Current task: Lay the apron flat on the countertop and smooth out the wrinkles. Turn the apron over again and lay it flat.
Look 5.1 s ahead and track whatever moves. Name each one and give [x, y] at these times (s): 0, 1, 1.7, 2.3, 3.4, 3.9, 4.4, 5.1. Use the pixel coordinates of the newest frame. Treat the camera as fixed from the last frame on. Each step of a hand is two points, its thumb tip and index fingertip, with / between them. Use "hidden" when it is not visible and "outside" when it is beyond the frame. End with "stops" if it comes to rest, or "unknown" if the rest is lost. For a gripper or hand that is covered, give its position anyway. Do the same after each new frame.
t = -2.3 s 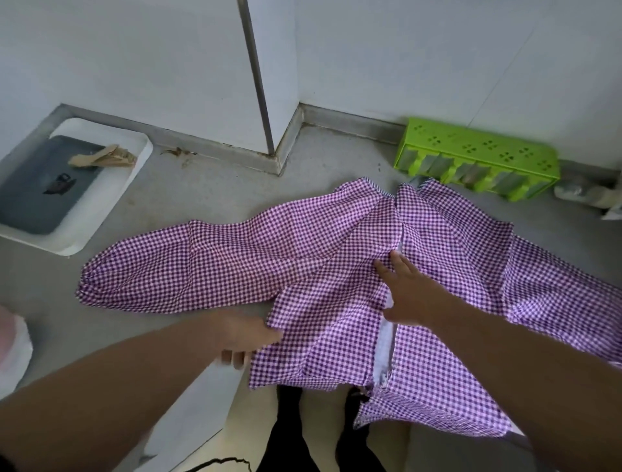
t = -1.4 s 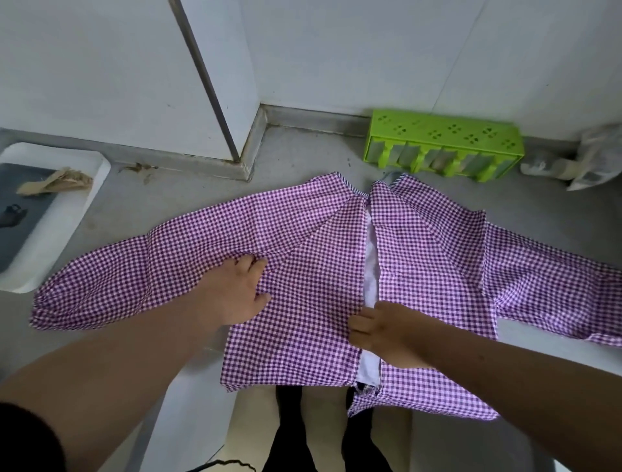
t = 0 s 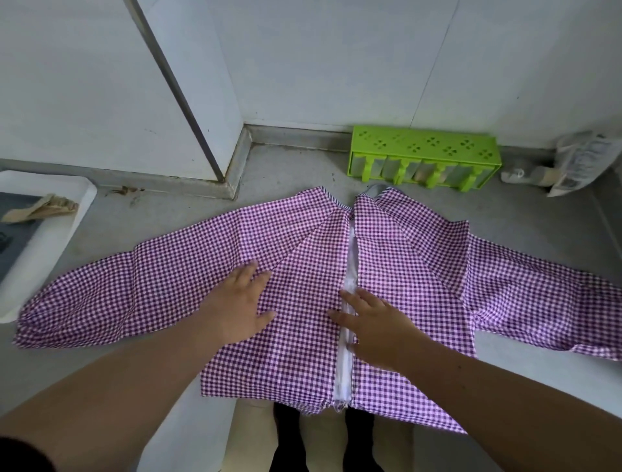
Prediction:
purple gingham apron: [348, 297] [345, 298] [346, 302] [369, 301] hidden hidden [220, 390] outside
left hand: [274, 310]/[264, 266] [285, 248]/[281, 226] [280, 215]/[267, 224] [280, 179]/[288, 193] unknown
right hand: [344, 339]/[329, 304] [406, 257]/[393, 244] [429, 242]/[438, 245] [490, 198]/[489, 203] unknown

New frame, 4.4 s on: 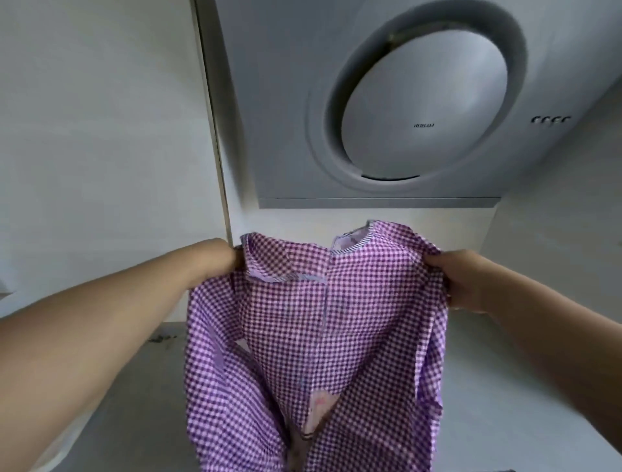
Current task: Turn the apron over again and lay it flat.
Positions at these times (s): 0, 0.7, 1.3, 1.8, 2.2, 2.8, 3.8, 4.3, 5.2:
purple gingham apron: [319, 355] [333, 394] [292, 418] [303, 421] [357, 385] [414, 375] [393, 395] [393, 390] [389, 399]
left hand: [244, 256]/[232, 270] [334, 305]/[324, 306] [276, 305]/[269, 321] [277, 311]/[268, 325] [330, 306]/[323, 314] [389, 307]/[378, 313] [317, 318]/[321, 329] [319, 359]/[312, 359] [340, 332]/[336, 335]
right hand: [422, 263]/[413, 269] [338, 291]/[335, 298] [326, 375]/[334, 379] [394, 410]/[395, 414] [456, 344]/[469, 359] [496, 317]/[490, 312] [386, 353]/[396, 340] [388, 361]/[384, 331] [384, 365]/[386, 336]

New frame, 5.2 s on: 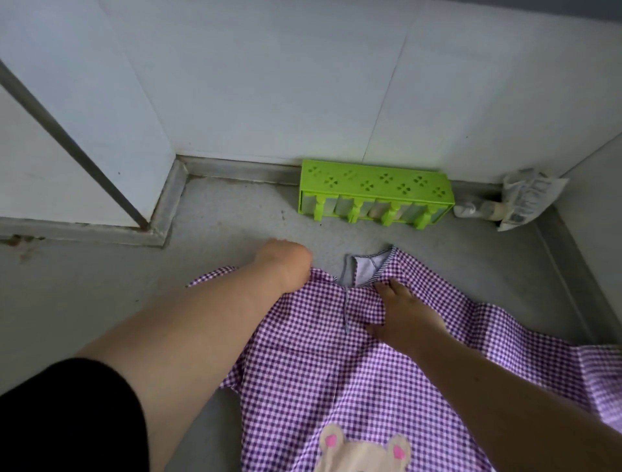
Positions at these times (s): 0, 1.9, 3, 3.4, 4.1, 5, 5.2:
purple gingham apron: [360, 380] [337, 372] [323, 350] [323, 356] [350, 367] [362, 377] [360, 381]
left hand: [307, 265]/[302, 264] [176, 273]/[173, 284] [124, 368]/[146, 326] [203, 371]/[217, 323] [242, 360]/[225, 337] outside/[244, 455] [226, 459]/[234, 434]
right hand: [365, 324]/[380, 277] [292, 325]/[321, 276] [289, 332]/[319, 260] [293, 321]/[320, 260] [333, 382]/[370, 311] [343, 385]/[377, 310] [339, 389]/[378, 308]

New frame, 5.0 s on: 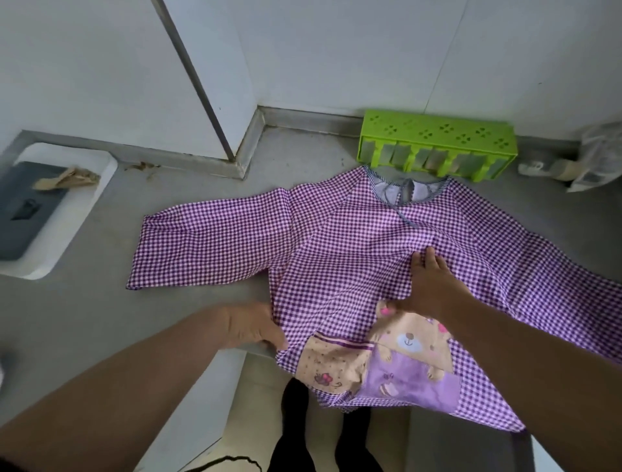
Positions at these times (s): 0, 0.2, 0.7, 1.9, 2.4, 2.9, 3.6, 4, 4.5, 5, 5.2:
purple gingham apron: [398, 287] [395, 286] [388, 290] [392, 287] [389, 290] [381, 286] [369, 279] [368, 282] [370, 280] [353, 280] [353, 280]
left hand: [289, 343]/[295, 328] [283, 323]/[289, 311] [273, 331]/[276, 319] [279, 326]/[276, 324] [237, 390]/[219, 408] [278, 285]/[277, 252] [301, 321]/[311, 249] [303, 324]/[317, 254] [287, 308]/[290, 254] [259, 282]/[276, 256] [258, 270]/[258, 258]
right hand: [381, 300]/[420, 247] [377, 298]/[422, 245] [379, 293]/[420, 244] [378, 299]/[413, 243] [378, 296]/[414, 241] [381, 285]/[405, 240] [451, 322]/[493, 281] [464, 283]/[493, 253] [423, 294]/[438, 244] [326, 262]/[343, 225] [335, 260]/[352, 228]

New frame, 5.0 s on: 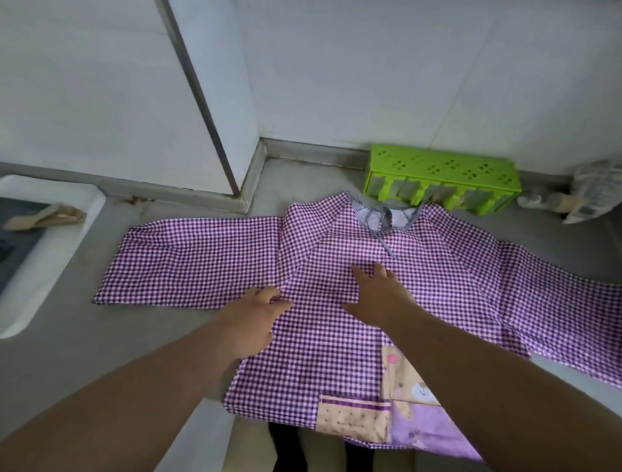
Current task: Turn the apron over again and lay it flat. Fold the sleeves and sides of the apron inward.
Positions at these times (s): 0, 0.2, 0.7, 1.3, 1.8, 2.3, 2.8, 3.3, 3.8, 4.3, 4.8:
purple gingham apron: [374, 321] [374, 321] [375, 316] [373, 314] [374, 309] [376, 307] [372, 305] [363, 306] [354, 308] [312, 308] [358, 328]
left hand: [274, 329]/[290, 298] [274, 316]/[271, 301] [306, 310]/[317, 261] [300, 314]/[323, 252] [323, 272]/[300, 243] [297, 306]/[322, 256] [302, 303]/[309, 250] [168, 287]/[139, 294] [154, 270]/[148, 282] [124, 202]/[119, 199] [299, 309]/[305, 295]
right hand: [344, 304]/[357, 262] [353, 301]/[367, 265] [381, 258]/[387, 245] [369, 221]/[388, 217] [377, 191]/[372, 194] [368, 217]/[360, 218] [336, 250]/[326, 224] [295, 308]/[310, 249] [309, 306]/[333, 257] [308, 307]/[330, 256] [407, 268]/[388, 264]

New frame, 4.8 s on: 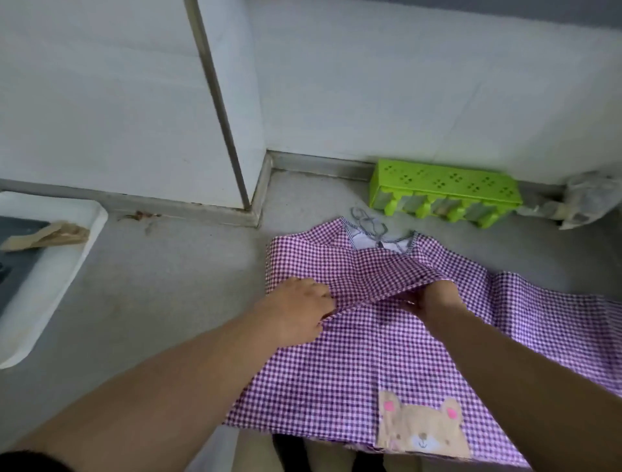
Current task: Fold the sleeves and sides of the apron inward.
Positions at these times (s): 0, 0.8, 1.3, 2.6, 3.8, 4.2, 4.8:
purple gingham apron: [379, 341] [389, 349] [389, 356] [392, 335] [389, 336] [397, 337] [408, 338]
left hand: [322, 325]/[326, 310] [326, 348]/[305, 330] [336, 323]/[337, 271] [358, 289]/[355, 239] [398, 334]/[422, 298] [404, 335]/[425, 298] [403, 335]/[425, 298]
right hand: [424, 280]/[404, 276] [478, 335]/[489, 346] [440, 310]/[453, 299] [476, 281]/[472, 277] [619, 355]/[606, 365] [612, 343]/[595, 346] outside

